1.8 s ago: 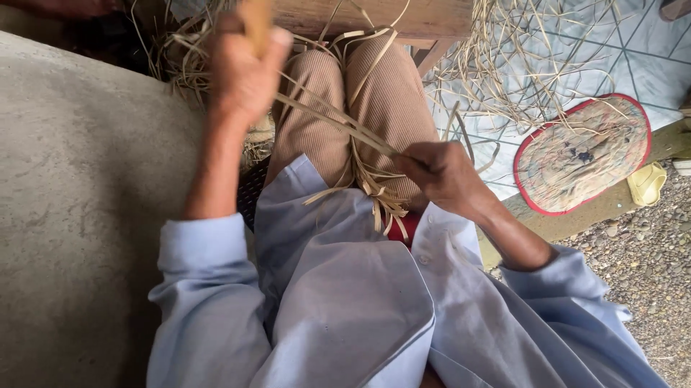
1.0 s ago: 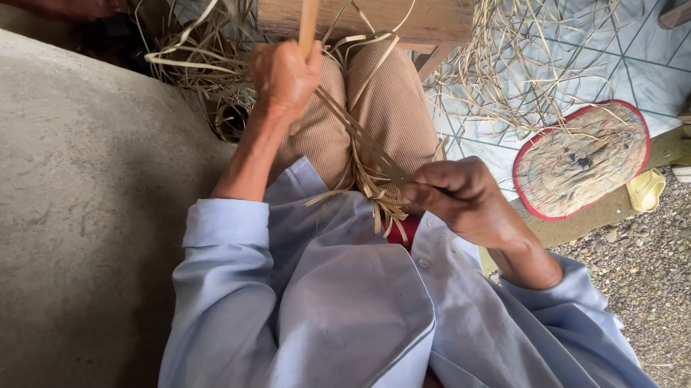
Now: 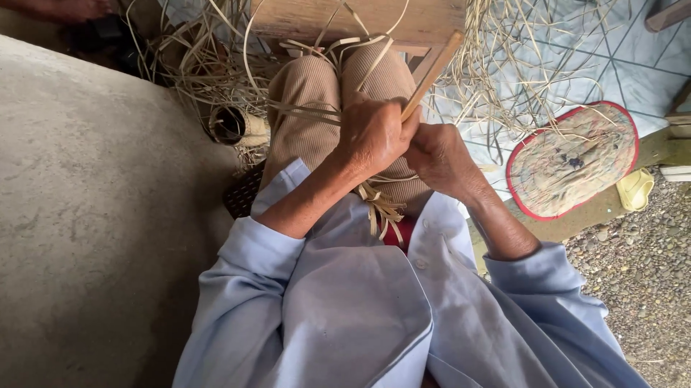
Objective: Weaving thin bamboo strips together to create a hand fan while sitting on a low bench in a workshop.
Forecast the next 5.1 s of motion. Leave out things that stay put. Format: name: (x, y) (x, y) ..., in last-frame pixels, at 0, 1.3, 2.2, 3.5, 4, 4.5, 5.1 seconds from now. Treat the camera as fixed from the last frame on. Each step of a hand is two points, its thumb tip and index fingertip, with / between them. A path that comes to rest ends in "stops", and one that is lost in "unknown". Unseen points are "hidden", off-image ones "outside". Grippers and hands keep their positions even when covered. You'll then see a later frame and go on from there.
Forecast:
flat bamboo scraping stick: (410, 106) (357, 134) (214, 45) (376, 136) (243, 50) (406, 124) (303, 56)
bunch of thin bamboo strips: (311, 112) (306, 94) (316, 115) (304, 92) (334, 120) (314, 102) (378, 125)
left hand: (422, 111)/(400, 125) (396, 123)/(393, 115) (242, 30)/(240, 52) (399, 129)/(394, 111) (263, 23)/(275, 51) (424, 132)/(393, 150) (320, 49)/(313, 72)
right hand: (397, 146)/(410, 162) (397, 126)/(405, 133) (393, 162)/(405, 181) (398, 126)/(407, 133) (395, 175)/(395, 192) (402, 152)/(412, 170) (485, 200)/(479, 197)

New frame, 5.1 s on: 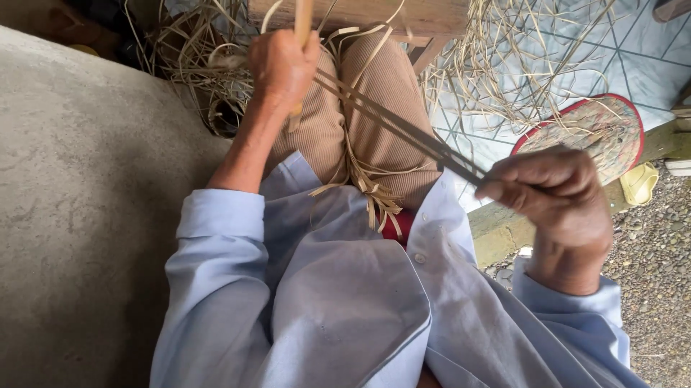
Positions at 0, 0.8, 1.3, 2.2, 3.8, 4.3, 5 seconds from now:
flat bamboo scraping stick: (301, 43) (411, 100) (225, 52) (374, 80) (301, 64) (201, 38) (392, 114)
bunch of thin bamboo strips: (378, 113) (322, 88) (338, 99) (301, 91) (358, 97) (324, 115) (310, 105)
left hand: (319, 35)/(312, 60) (423, 104)/(401, 113) (248, 38)/(243, 61) (385, 87)/(368, 113) (332, 49)/(323, 50) (210, 22)/(222, 48) (399, 133)/(392, 133)
right hand: (486, 189)/(480, 186) (399, 140)/(408, 151) (431, 135)/(428, 147) (386, 140)/(390, 160) (375, 121)/(375, 135) (400, 170)/(400, 188) (385, 151)/(394, 170)

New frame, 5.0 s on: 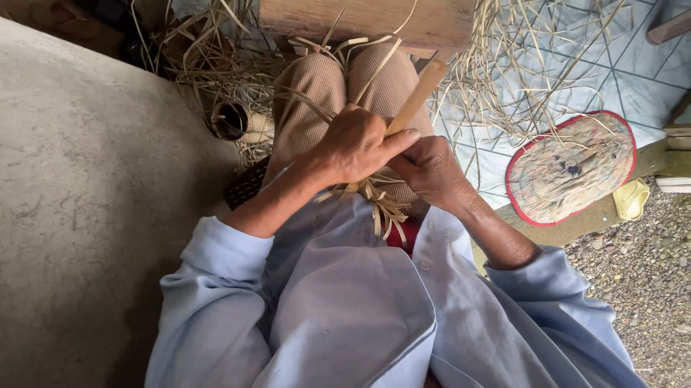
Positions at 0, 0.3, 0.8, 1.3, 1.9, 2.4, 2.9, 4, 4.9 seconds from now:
flat bamboo scraping stick: (399, 122) (362, 80) (242, 58) (392, 111) (262, 41) (376, 98) (360, 76) (295, 99) (264, 38)
bunch of thin bamboo strips: (318, 110) (365, 139) (340, 130) (307, 100) (351, 122) (288, 84) (358, 121) (382, 105) (363, 122)
left hand: (406, 141)/(398, 140) (373, 97)/(356, 115) (258, 52)/(249, 71) (415, 120)/(374, 138) (276, 47)/(269, 69) (381, 106)/(367, 115) (365, 89)/(350, 106) (319, 86)/(324, 83) (279, 19)/(281, 43)
right hand: (390, 157)/(399, 177) (392, 166)/(393, 186) (440, 186)/(434, 192) (390, 140)/(395, 153) (450, 184)/(443, 185) (363, 133)/(371, 126) (366, 136)/(367, 158) (416, 135)/(412, 148) (410, 178)/(411, 197)

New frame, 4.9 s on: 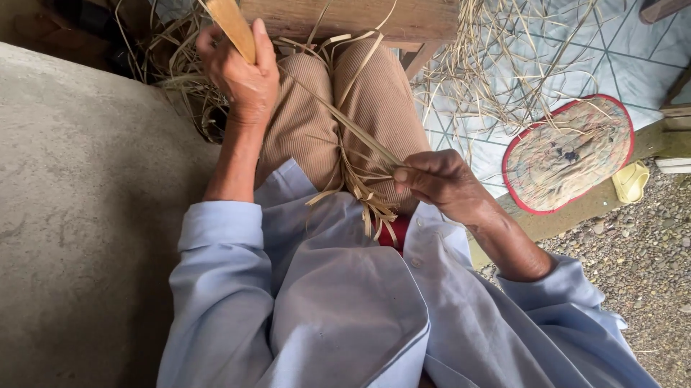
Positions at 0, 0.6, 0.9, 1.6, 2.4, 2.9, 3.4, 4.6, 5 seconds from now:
flat bamboo scraping stick: (240, 41) (201, 17) (405, 139) (252, 36) (366, 165) (199, 48) (212, 58) (273, 97) (127, 76)
bunch of thin bamboo strips: (345, 121) (346, 122) (317, 120) (367, 142) (418, 177) (381, 107) hidden (339, 100) outside
left hand: (253, 21)/(258, 45) (227, 5)/(220, 32) (419, 145)/(389, 160) (260, 43)/(254, 71) (387, 97)/(387, 111) (209, 26)/(230, 48) (243, 77)/(242, 88) (288, 69)/(295, 77) (113, 32)/(133, 31)
right hand: (396, 175)/(398, 194) (417, 187)/(421, 206) (383, 173)/(379, 180) (481, 217)/(478, 229) (408, 131)/(411, 145) (499, 153)/(489, 171) unknown

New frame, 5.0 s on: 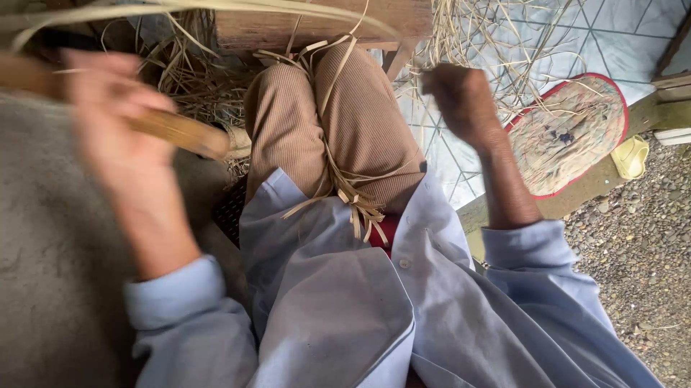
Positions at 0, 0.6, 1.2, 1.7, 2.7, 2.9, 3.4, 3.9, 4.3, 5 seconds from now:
flat bamboo scraping stick: (108, 106) (115, 93) (124, 79) (130, 79) (298, 65) (244, 71) (348, 129) (247, 93) (282, 109) (173, 94)
bunch of thin bamboo strips: (227, 9) (239, 81) (272, 79) (258, 30) (363, 122) (387, 119) (248, 72) (308, 111) (308, 129) (301, 109)
right hand: (426, 80)/(423, 95) (417, 99)/(423, 114) (389, 123)/(389, 130) (405, 115)/(397, 123) (436, 156)/(432, 161) (539, 157)/(535, 139) (377, 129)/(373, 105) (322, 135)/(324, 151) (305, 124)/(323, 133) (372, 83)/(361, 66)

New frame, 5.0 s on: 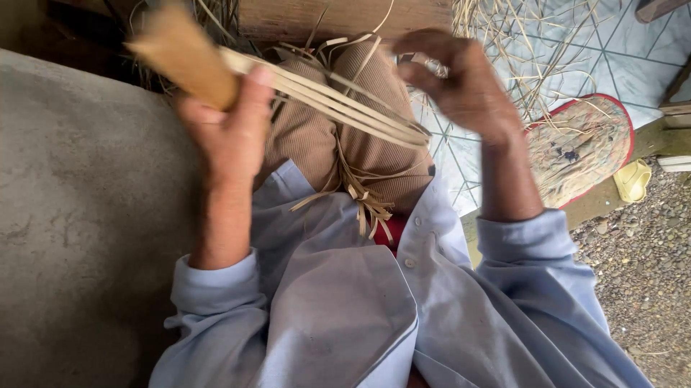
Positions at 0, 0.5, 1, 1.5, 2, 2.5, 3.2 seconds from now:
flat bamboo scraping stick: (203, 73) (204, 81) (336, 98) (320, 52) (263, 36) (251, 112) (294, 31)
bunch of thin bamboo strips: (324, 99) (305, 105) (232, 47) (337, 102) (323, 92) (320, 50) (337, 90)
left hand: (259, 72)/(244, 100) (257, 71)/(253, 94) (352, 88)/(345, 84) (334, 47)/(330, 71) (284, 15)/(285, 49) (279, 82)/(257, 50) (319, 18)/(315, 40)
right hand: (395, 79)/(386, 63) (336, 130)/(333, 142) (364, 112)/(369, 129) (347, 125)/(363, 149) (365, 132)/(365, 149) (387, 99)/(384, 110) (351, 115)/(349, 140)

